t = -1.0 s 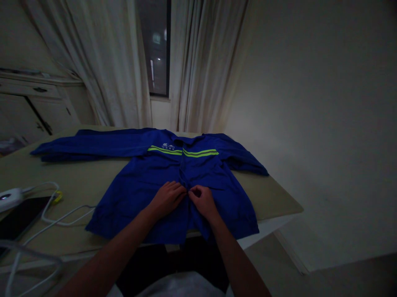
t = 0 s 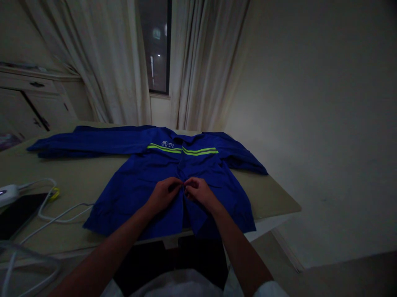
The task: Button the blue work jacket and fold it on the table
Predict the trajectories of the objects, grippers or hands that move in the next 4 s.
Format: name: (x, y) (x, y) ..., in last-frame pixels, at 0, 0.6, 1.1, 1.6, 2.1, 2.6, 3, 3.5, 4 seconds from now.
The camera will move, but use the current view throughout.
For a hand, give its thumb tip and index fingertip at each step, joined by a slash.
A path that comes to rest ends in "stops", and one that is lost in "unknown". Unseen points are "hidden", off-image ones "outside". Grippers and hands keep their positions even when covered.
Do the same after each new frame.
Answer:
left hand: (180, 186)/(183, 186) (183, 187)/(183, 186) (182, 187)/(178, 185) (180, 187)/(175, 183) (181, 186)/(175, 182) (179, 183)/(176, 182) (175, 198)/(179, 187) (179, 173)/(179, 173) (183, 178)/(184, 179)
right hand: (185, 188)/(183, 186) (184, 189)/(184, 189) (184, 190)/(183, 188) (182, 191)/(178, 190) (181, 192)/(181, 190) (182, 194)/(182, 191) (175, 181)/(177, 179) (188, 171)/(186, 171) (187, 173)/(187, 167)

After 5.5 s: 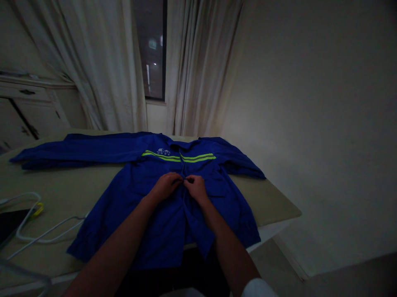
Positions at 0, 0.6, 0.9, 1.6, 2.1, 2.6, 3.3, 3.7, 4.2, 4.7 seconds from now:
left hand: (180, 182)/(184, 182) (180, 181)/(183, 181) (180, 180)/(182, 180) (181, 179)/(182, 179) (181, 179)/(182, 179) (183, 178)/(182, 178) (181, 179)/(179, 176) (180, 181)/(179, 175) stops

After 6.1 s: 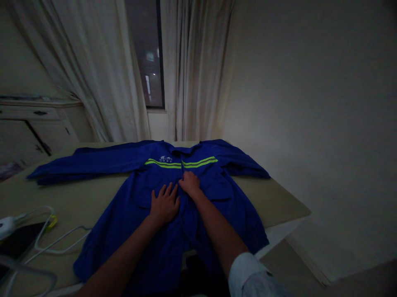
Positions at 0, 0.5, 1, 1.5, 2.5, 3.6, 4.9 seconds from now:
left hand: (178, 197)/(179, 186) (183, 176)/(185, 177) (182, 176)/(186, 176) (183, 175)/(186, 177) (182, 180)/(186, 174) (181, 177)/(184, 175) (182, 177)/(183, 173)
right hand: (181, 180)/(182, 177) (189, 179)/(187, 175) (188, 177)/(186, 174) stops

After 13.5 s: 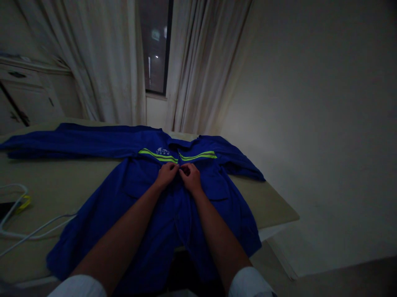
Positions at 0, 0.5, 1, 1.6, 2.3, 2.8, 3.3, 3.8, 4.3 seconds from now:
blue work jacket: (179, 186) (178, 186) (179, 186) (179, 185) (178, 188) (176, 191) (180, 198) (182, 188) (184, 189)
left hand: (178, 165)/(179, 168) (178, 165)/(178, 169) (179, 166)/(179, 167) (177, 166)/(178, 168) (105, 221)/(106, 202) unknown
right hand: (180, 170)/(180, 169) (181, 170)/(179, 168) (180, 171)/(181, 168) (181, 171)/(180, 170) (237, 211)/(238, 205) (246, 222)/(249, 208) (230, 265)/(232, 224) (186, 188)/(190, 177) (186, 184)/(191, 177)

